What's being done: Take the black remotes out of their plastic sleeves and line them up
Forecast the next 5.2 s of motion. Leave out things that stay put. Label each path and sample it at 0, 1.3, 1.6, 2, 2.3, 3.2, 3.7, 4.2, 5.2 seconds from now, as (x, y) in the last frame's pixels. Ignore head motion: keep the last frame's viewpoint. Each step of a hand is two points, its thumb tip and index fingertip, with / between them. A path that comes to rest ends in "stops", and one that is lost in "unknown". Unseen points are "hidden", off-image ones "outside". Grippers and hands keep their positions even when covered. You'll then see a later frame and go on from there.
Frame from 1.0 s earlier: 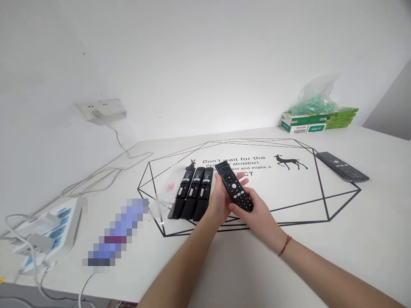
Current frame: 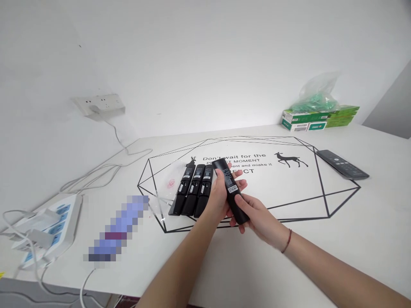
black remote control: (231, 189) (232, 190) (232, 191) (230, 190) (230, 190) (222, 178) (219, 176) (219, 182) (219, 181)
black battery cover: (240, 211) (241, 210) (244, 216) (244, 216) (245, 214) (250, 211) (250, 206) (237, 215) (217, 208)
left hand: (217, 167)/(229, 164) (233, 179)/(232, 178) (234, 185)/(231, 182) (230, 197)/(235, 190) (230, 192)/(230, 189) (227, 182)/(226, 181) (224, 180)/(222, 178) (225, 187)/(224, 181) (222, 184)/(223, 180)
right hand: (236, 194)/(232, 208) (231, 209)/(233, 192) (233, 207)/(231, 194) (233, 208)/(232, 200) (237, 211)/(236, 209) (243, 206)/(243, 213) (247, 204)/(241, 196) (238, 224)/(229, 212) (235, 199)/(233, 195)

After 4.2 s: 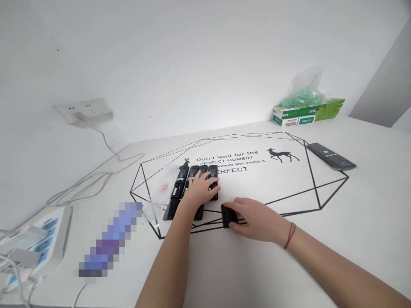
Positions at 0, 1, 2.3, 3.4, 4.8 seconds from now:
black remote control: (331, 156) (331, 156) (230, 171) (230, 183) (223, 208)
black battery cover: (229, 216) (209, 209) stops
clear plastic sleeve: (329, 155) (329, 155) (236, 177) (221, 169) (148, 173)
left hand: (219, 187)/(218, 181) (216, 184)/(218, 180) (232, 175)/(239, 174) (219, 166)/(221, 160) (154, 161)/(155, 158)
right hand: (233, 223)/(224, 212) (229, 198)/(227, 195) (255, 185)/(246, 185) (238, 192)/(226, 196) (228, 216)/(224, 216)

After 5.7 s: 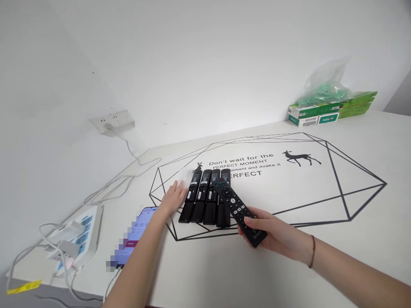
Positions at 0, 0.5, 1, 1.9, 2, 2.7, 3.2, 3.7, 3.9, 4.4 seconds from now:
black remote control: (239, 211) (243, 201) (243, 186) (240, 190) (240, 189) (246, 189) (242, 187) (240, 185) (240, 186) (237, 187)
black battery cover: hidden hidden (254, 208) (252, 214) (252, 213) (263, 198) (254, 195) (257, 185) (261, 199) (258, 215)
clear plastic sleeve: (179, 188) (173, 197) (177, 195) stops
left hand: (187, 190)/(185, 184) (198, 178)/(196, 172) (236, 173)/(248, 171) (230, 174)/(244, 172) (231, 174)/(243, 173) (251, 192)/(251, 185) (240, 193)/(242, 187) (250, 205)/(251, 200) (242, 204)/(249, 205) (235, 191)/(239, 188)
right hand: (242, 219)/(239, 220) (245, 210)/(242, 211) (251, 195)/(244, 199) (249, 198)/(243, 204) (247, 201)/(244, 207) (250, 202)/(255, 199) (245, 199)/(246, 197) (247, 190)/(249, 190) (255, 204)/(257, 190) (265, 226)/(255, 211)

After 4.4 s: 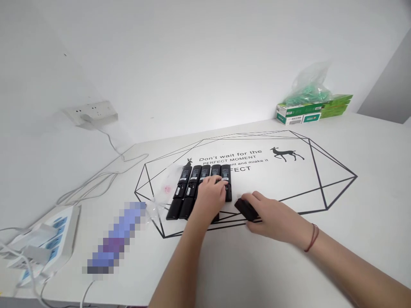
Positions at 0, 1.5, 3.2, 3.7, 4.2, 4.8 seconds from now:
black battery cover: (246, 209) (226, 209) (222, 202) (222, 202) (224, 205) (225, 209)
left hand: (224, 186)/(229, 184) (196, 180)/(190, 177) (264, 208)/(269, 200) (260, 208)/(270, 199) (251, 195)/(257, 190) (215, 174)/(221, 174)
right hand: (252, 219)/(244, 205) (225, 220)/(223, 193) unknown

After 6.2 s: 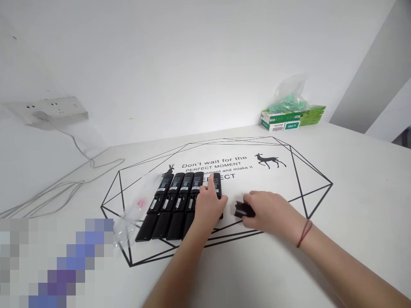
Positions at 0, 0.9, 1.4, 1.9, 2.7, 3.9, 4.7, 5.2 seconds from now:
black remote control: (216, 190) (212, 178) (215, 180) (215, 181) (226, 194) (225, 195) (235, 206) (235, 208)
black battery cover: (244, 210) (232, 192) (230, 194) (223, 196) hidden hidden hidden hidden
clear plastic sleeve: (137, 207) (137, 207) (137, 207) (137, 207) (131, 209) (168, 171) (177, 174) (182, 171)
left hand: (221, 195)/(211, 176) (208, 177)/(224, 176) (211, 178)/(227, 178) (210, 178)/(229, 181) (133, 197)/(128, 195) (183, 173)/(181, 171) (181, 171)/(180, 167) (188, 170)/(185, 164)
right hand: (249, 215)/(253, 216) (230, 199)/(231, 191) (227, 202)/(228, 189) (226, 209)/(229, 194) (228, 214)/(227, 212) (221, 204)/(226, 212) (236, 214)/(238, 224) (235, 216)/(237, 226)

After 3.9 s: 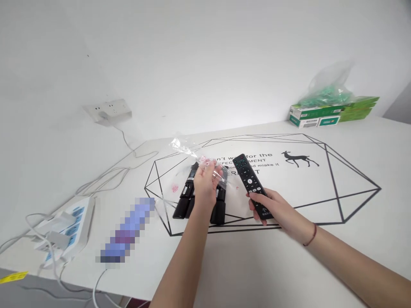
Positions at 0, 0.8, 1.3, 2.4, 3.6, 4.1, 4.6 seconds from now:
black remote control: (252, 186) (262, 197) (262, 199) (247, 174) (245, 172) (227, 169) (255, 180)
clear plastic sleeve: (200, 160) (208, 163) (213, 161) (252, 176) (255, 182) (233, 169) (257, 180)
left hand: (213, 163)/(211, 162) (211, 161)/(209, 158) (218, 160)/(214, 156) (258, 175)/(255, 172) (247, 169)/(249, 171) (240, 168)/(232, 160) (267, 185)/(265, 176)
right hand: (248, 193)/(252, 202) (263, 204)/(264, 214) (262, 205)/(263, 216) (268, 198)/(270, 185) (279, 200)/(263, 187) (277, 190)/(274, 171) (282, 186)/(283, 176)

